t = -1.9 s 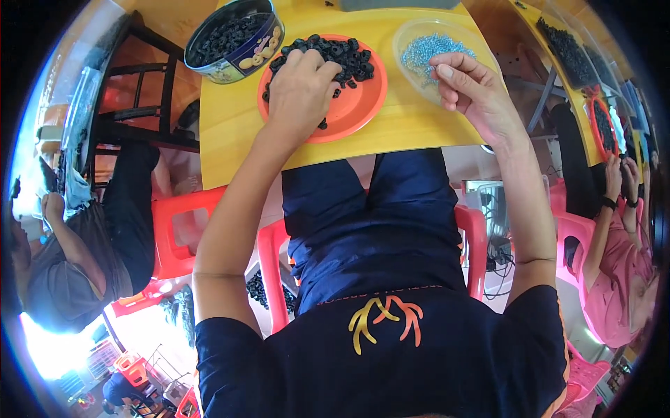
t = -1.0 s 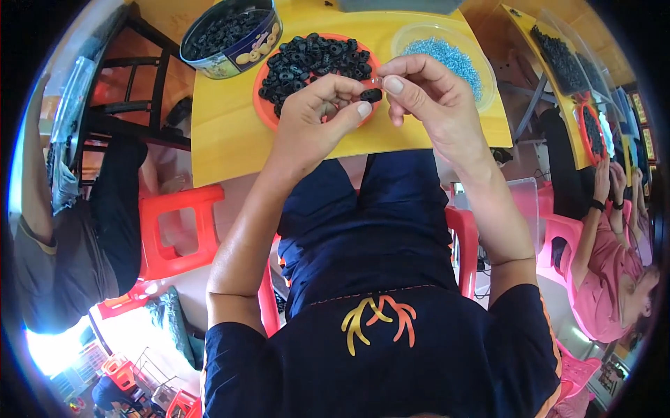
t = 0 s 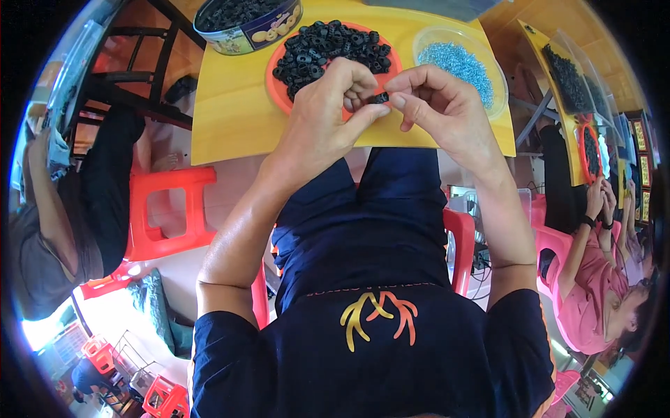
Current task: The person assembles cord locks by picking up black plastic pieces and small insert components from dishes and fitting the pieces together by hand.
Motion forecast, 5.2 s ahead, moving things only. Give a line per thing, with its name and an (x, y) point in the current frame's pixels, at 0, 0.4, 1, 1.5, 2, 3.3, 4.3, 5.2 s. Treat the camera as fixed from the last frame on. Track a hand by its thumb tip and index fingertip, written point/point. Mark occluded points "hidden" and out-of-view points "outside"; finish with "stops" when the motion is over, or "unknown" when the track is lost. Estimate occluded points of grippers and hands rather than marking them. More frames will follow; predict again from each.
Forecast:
black oval cord lock housing: (378, 98) (374, 166) (320, 132) (358, 97) (371, 96) (379, 102) (383, 130) (381, 105)
small silver-blue metal spring: (387, 97) (378, 165) (324, 131) (363, 96) hidden hidden hidden hidden
small black cord lock plunger: hidden hidden (364, 75) (381, 88) (384, 94) (392, 102) (391, 133) (388, 105)
left hand: (383, 106)/(371, 85) (372, 172)/(366, 157) (321, 142)/(322, 124) (356, 106)/(354, 91) (373, 107)/(369, 91) (376, 110)/(373, 99) (382, 129)/(382, 128) (380, 114)/(379, 102)
right hand: (397, 98)/(390, 88) (387, 142)/(387, 130) (357, 80)/(357, 73) (390, 93)/(378, 78) (396, 102)/(386, 83) (402, 107)/(398, 93) (400, 127)/(405, 123) (396, 107)/(395, 107)

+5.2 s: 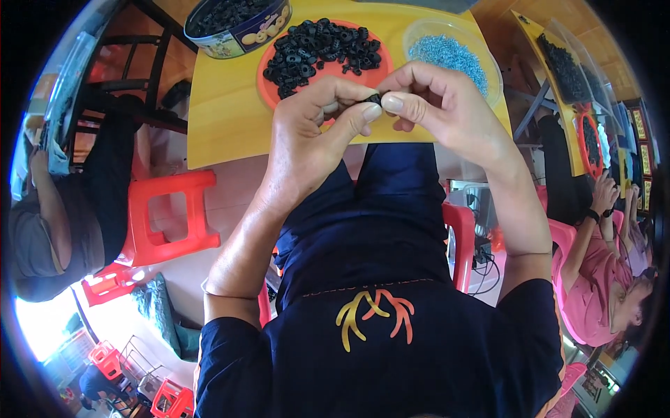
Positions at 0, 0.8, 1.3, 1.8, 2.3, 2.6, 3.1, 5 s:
black oval cord lock housing: (373, 100) (378, 109) (383, 125) (357, 107) (364, 103) (366, 92) (373, 106) hidden
small black cord lock plunger: (380, 100) (394, 111) (392, 124) (370, 107) (373, 103) (382, 91) (381, 104) hidden
left hand: (372, 109)/(370, 97) (372, 116)/(378, 98) (371, 135)/(379, 118) (358, 116)/(359, 100) (361, 110)/(364, 100) (361, 99)/(364, 79) (367, 113)/(366, 102) (350, 79)/(351, 68)
right hand: (387, 101)/(387, 101) (387, 124)/(411, 126) (395, 127)/(410, 142) (376, 116)/(401, 120) (376, 121)/(391, 122) (402, 95)/(397, 94) (380, 114)/(397, 114) (436, 82)/(435, 76)

